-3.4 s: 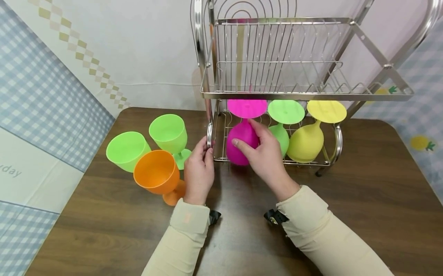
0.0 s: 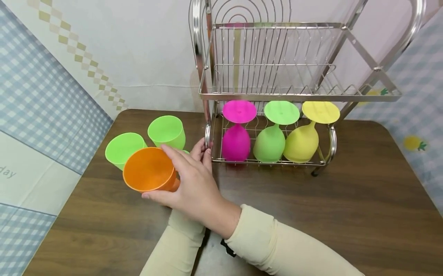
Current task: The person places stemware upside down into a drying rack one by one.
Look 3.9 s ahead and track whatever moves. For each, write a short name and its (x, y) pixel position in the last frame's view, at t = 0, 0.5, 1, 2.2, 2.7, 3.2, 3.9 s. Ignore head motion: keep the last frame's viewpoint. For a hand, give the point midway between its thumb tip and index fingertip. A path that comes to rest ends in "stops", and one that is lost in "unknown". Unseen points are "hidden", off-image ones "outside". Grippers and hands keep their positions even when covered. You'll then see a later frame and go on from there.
orange plastic goblet: (154, 173) (150, 171) (221, 174) (261, 187) (255, 187) (281, 180) (282, 180)
right hand: (154, 171) (151, 169) (229, 169) (263, 185) (260, 186) (297, 193) (299, 178)

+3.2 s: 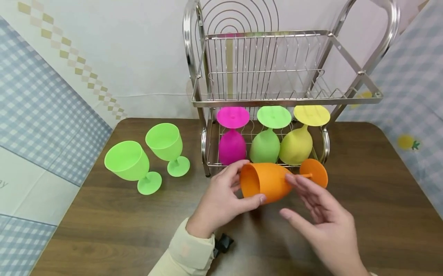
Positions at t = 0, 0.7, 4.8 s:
left hand: (261, 179) (261, 179) (207, 152)
right hand: (289, 193) (292, 179) unknown

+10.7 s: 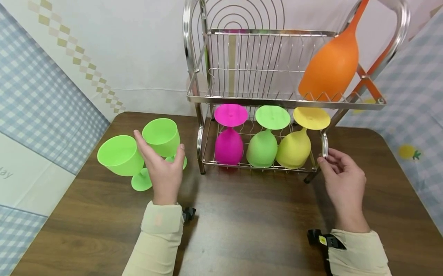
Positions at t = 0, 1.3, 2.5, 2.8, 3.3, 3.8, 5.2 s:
light green plastic goblet: (164, 143) (175, 142) (200, 142) (214, 148) (229, 155) (260, 176) (329, 165)
left hand: (161, 138) (173, 137) (194, 141) (204, 146) (215, 152) (245, 163) (197, 146)
right hand: (324, 152) (324, 152) (330, 149) (309, 156) (274, 169) (264, 180) (330, 167)

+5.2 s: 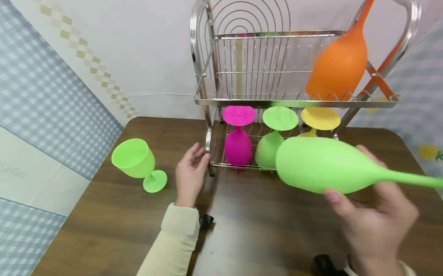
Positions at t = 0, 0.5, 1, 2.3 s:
light green plastic goblet: (339, 166) (312, 101) (289, 43) (291, 58)

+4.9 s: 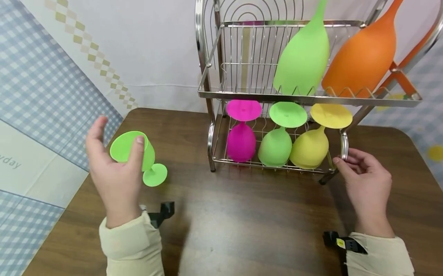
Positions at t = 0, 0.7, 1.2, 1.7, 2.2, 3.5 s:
light green plastic goblet: (142, 156) (143, 155) (176, 156) (233, 167) (277, 169) hidden
left hand: (126, 127) (133, 142) (154, 143) (208, 149) (245, 158) unknown
right hand: (341, 154) (340, 155) (341, 154) (345, 148) (283, 173) unknown

